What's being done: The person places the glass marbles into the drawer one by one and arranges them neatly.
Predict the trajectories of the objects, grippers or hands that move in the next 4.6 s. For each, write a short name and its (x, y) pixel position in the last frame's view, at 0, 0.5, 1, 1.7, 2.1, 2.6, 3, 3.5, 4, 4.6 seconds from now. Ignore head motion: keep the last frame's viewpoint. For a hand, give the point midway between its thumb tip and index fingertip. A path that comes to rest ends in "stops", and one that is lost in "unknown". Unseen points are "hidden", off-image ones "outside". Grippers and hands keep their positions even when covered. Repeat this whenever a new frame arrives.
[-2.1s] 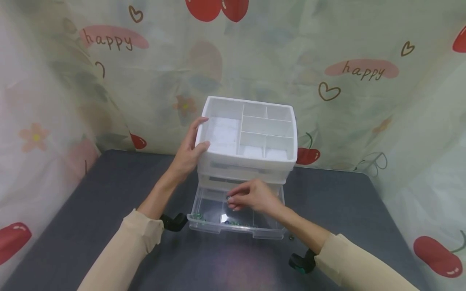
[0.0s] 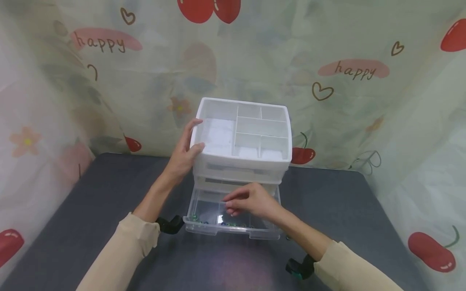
right hand: (227, 202) (243, 195) (264, 194) (288, 197) (295, 206) (293, 217) (291, 225) (289, 230) stops

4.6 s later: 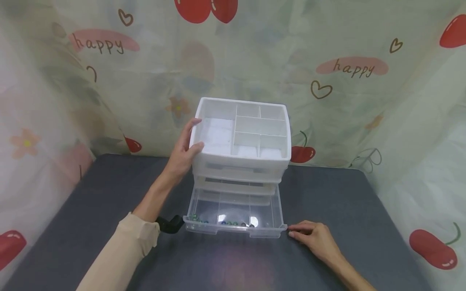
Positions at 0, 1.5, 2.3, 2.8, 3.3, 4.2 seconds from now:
amber glass marble: (288, 233) (292, 208) (278, 197) (266, 197) (249, 195) (219, 200)
right hand: (286, 228) (290, 205) (276, 197) (265, 196) (249, 194) (221, 199)

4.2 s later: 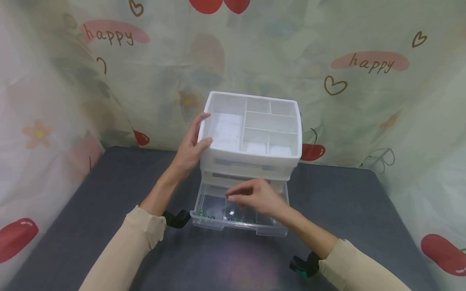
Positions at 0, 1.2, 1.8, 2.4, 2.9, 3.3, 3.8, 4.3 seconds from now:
amber glass marble: (227, 196) (223, 208) hidden hidden hidden hidden hidden hidden
right hand: (229, 196) (224, 205) (225, 204) (227, 201) (233, 208) (237, 217) (235, 231) (233, 236)

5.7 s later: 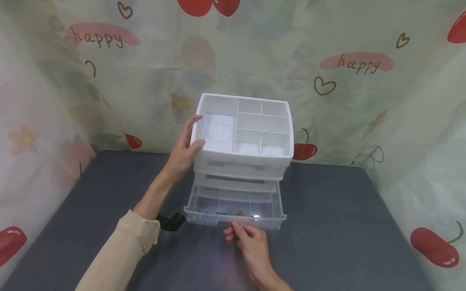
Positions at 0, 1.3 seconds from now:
clear plastic drawer: (235, 206) (237, 191)
right hand: (231, 220) (232, 197)

